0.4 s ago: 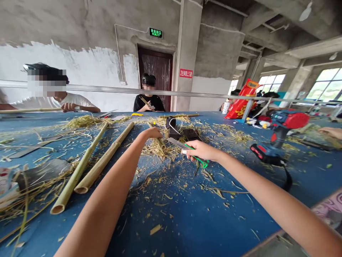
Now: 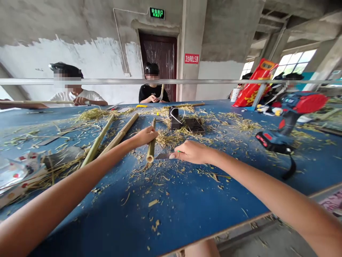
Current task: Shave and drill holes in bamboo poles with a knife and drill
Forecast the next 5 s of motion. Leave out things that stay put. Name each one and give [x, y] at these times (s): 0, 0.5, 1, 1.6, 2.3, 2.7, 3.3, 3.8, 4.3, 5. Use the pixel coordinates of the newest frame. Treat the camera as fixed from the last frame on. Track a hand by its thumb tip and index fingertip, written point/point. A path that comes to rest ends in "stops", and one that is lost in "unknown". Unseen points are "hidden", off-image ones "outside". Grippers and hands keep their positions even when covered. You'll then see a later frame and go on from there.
short green bamboo pole: [152, 140] [151, 153] [151, 155] [151, 155] [151, 158] [151, 156] [147, 157] [145, 117] [145, 127] [148, 124]
green utility knife: [181, 154] [164, 176] [162, 180] [163, 183] [163, 177] [165, 177] [161, 175] [165, 158] [171, 152] [172, 153]
left hand: [157, 135]/[157, 138] [154, 147]/[155, 148] [155, 149]/[154, 154] [155, 149]/[154, 154] [154, 149]/[154, 154] [155, 150]/[153, 155] [152, 150]/[153, 151] [149, 124]/[147, 113] [146, 124]/[142, 117] [150, 115]/[143, 108]
right hand: [171, 158]/[184, 161] [155, 180]/[165, 177] [154, 183]/[165, 180] [157, 187]/[166, 182] [157, 179]/[168, 178] [159, 177]/[170, 179] [156, 176]/[167, 180] [160, 158]/[166, 158] [161, 153]/[168, 154] [161, 157]/[165, 153]

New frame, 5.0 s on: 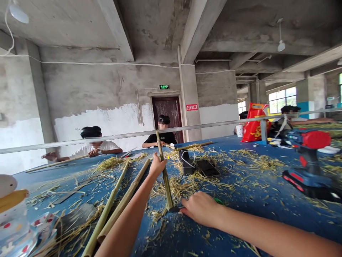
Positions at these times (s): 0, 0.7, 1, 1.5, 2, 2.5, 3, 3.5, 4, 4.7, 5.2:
green utility knife: [192, 206] [180, 175] [176, 175] [181, 198] [176, 176] [177, 177] [176, 177] [176, 178] [185, 204] [177, 178] [177, 187]
left hand: [166, 161]/[159, 154] [170, 158]/[169, 163] stops
right hand: [181, 212]/[185, 206] [172, 176]/[181, 181] [169, 177]/[180, 179] [171, 199]/[184, 201] [167, 177]/[178, 179] [169, 178]/[180, 182] [169, 179]/[180, 183] [169, 178]/[181, 182] [177, 208]/[190, 208] [169, 179]/[177, 184] [169, 188]/[178, 192]

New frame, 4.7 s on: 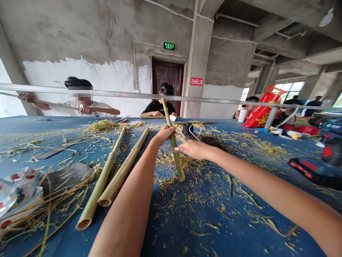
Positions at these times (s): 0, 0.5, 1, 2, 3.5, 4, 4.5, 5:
green utility knife: [186, 149] [187, 159] [185, 150] [194, 178] [277, 143] [270, 141] [263, 138] [265, 121]
long tan bamboo pole: hidden hidden hidden [303, 152] [302, 146] [264, 141] [279, 139] [272, 121]
right hand: [178, 149]/[185, 155] [179, 158]/[187, 163] [178, 150]/[185, 157] [185, 179]/[192, 181] [266, 140]/[266, 140] unknown

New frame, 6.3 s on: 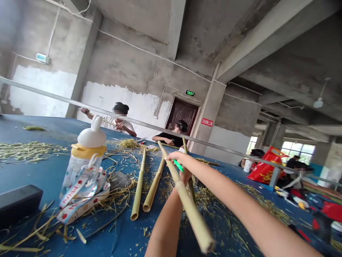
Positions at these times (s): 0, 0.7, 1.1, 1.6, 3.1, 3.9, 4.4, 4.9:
short green bamboo pole: hidden [188, 162] [189, 172] [189, 171] [193, 171] [193, 171] [207, 170] [202, 170]
green utility knife: hidden hidden [221, 177] [205, 182] [203, 181] [208, 190] [199, 186] [190, 181]

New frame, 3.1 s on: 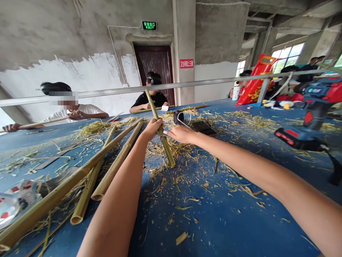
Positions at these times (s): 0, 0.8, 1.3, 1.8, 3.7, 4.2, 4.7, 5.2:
short green bamboo pole: [160, 128] [160, 129] [163, 123] [163, 124] [172, 122] [159, 110] [160, 121] [160, 125]
green utility knife: [174, 134] [178, 143] [164, 145] [146, 147] [148, 158] [149, 160] [146, 159] [138, 157]
left hand: [163, 123]/[163, 125] [163, 122]/[164, 128] [188, 121]/[180, 123] [153, 154]/[146, 152] [160, 159]/[158, 149] [164, 161]/[161, 155] [156, 156]/[151, 155] [153, 155]/[147, 150]
right hand: [165, 133]/[175, 140] [165, 141]/[182, 143] unknown

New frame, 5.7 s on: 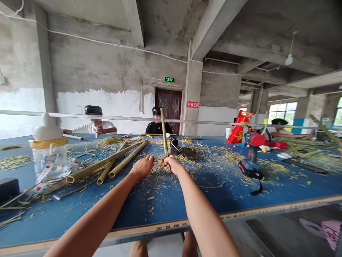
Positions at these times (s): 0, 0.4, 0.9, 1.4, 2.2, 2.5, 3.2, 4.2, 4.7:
short green bamboo pole: [165, 138] [157, 148] [161, 142] [158, 140] [159, 138] [160, 137] [158, 139] hidden hidden
green utility knife: [147, 163] [151, 162] [152, 161] [151, 160] [152, 159] [152, 160] [151, 160] [157, 159] [154, 161]
right hand: [162, 162]/[164, 159] [155, 162]/[160, 162] [160, 158]/[164, 157] [160, 157]/[164, 158] [158, 154]/[163, 156] [159, 153]/[163, 156] [157, 156]/[161, 157] unknown

